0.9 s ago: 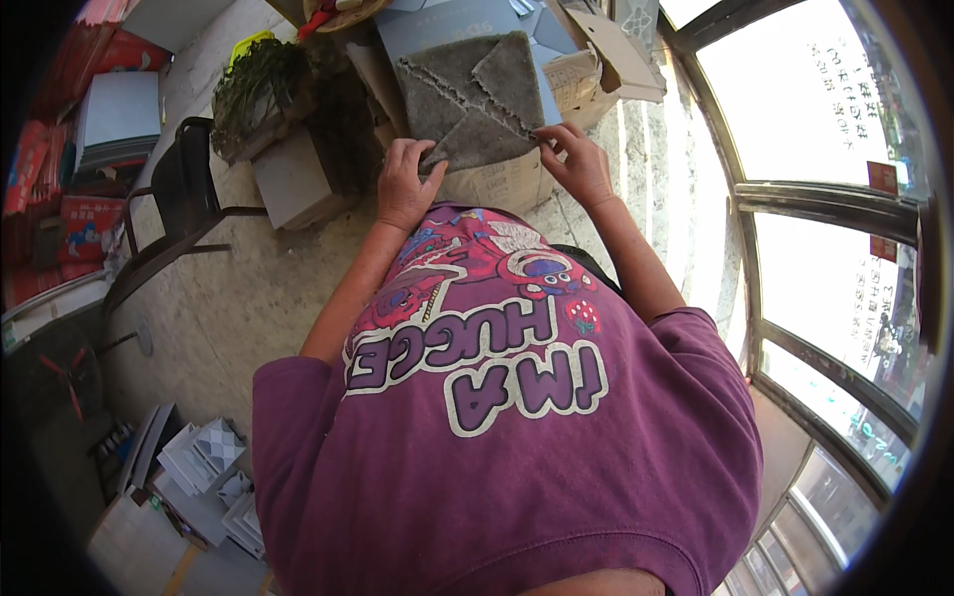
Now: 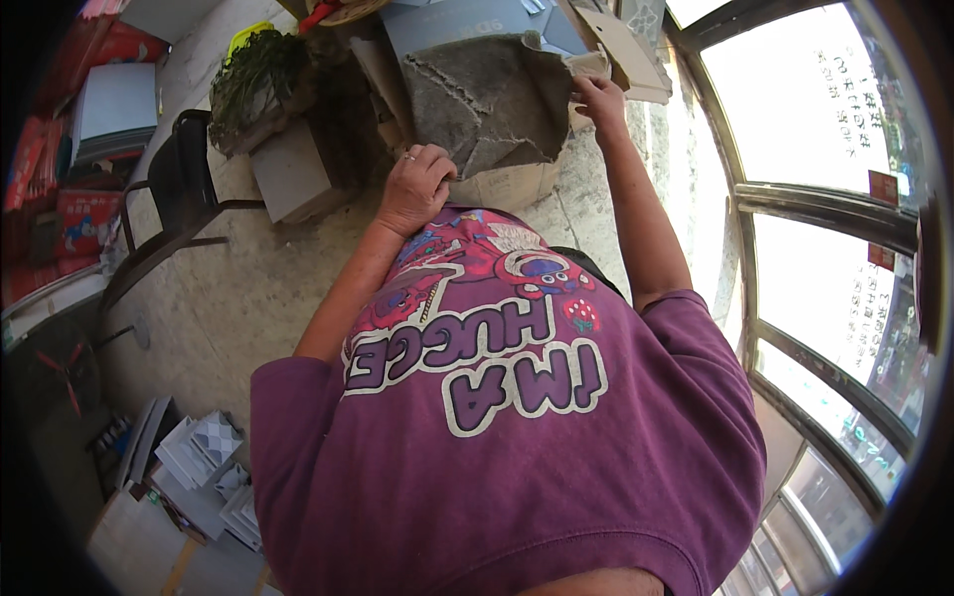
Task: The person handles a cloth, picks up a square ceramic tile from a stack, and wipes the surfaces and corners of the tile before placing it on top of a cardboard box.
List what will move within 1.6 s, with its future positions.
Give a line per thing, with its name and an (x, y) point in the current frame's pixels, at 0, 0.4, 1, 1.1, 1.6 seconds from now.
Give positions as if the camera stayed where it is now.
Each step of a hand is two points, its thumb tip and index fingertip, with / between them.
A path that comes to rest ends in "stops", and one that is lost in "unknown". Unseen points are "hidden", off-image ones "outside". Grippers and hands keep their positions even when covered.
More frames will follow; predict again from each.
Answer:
left hand: (443, 180)/(447, 174) (452, 174)/(444, 161) (405, 140)/(398, 139) (395, 129)/(391, 128) (375, 123)/(382, 124)
right hand: (575, 78)/(572, 80) (539, 73)/(538, 56) (507, 35)/(511, 33) (511, 13)/(515, 17) (557, 37)/(559, 30)

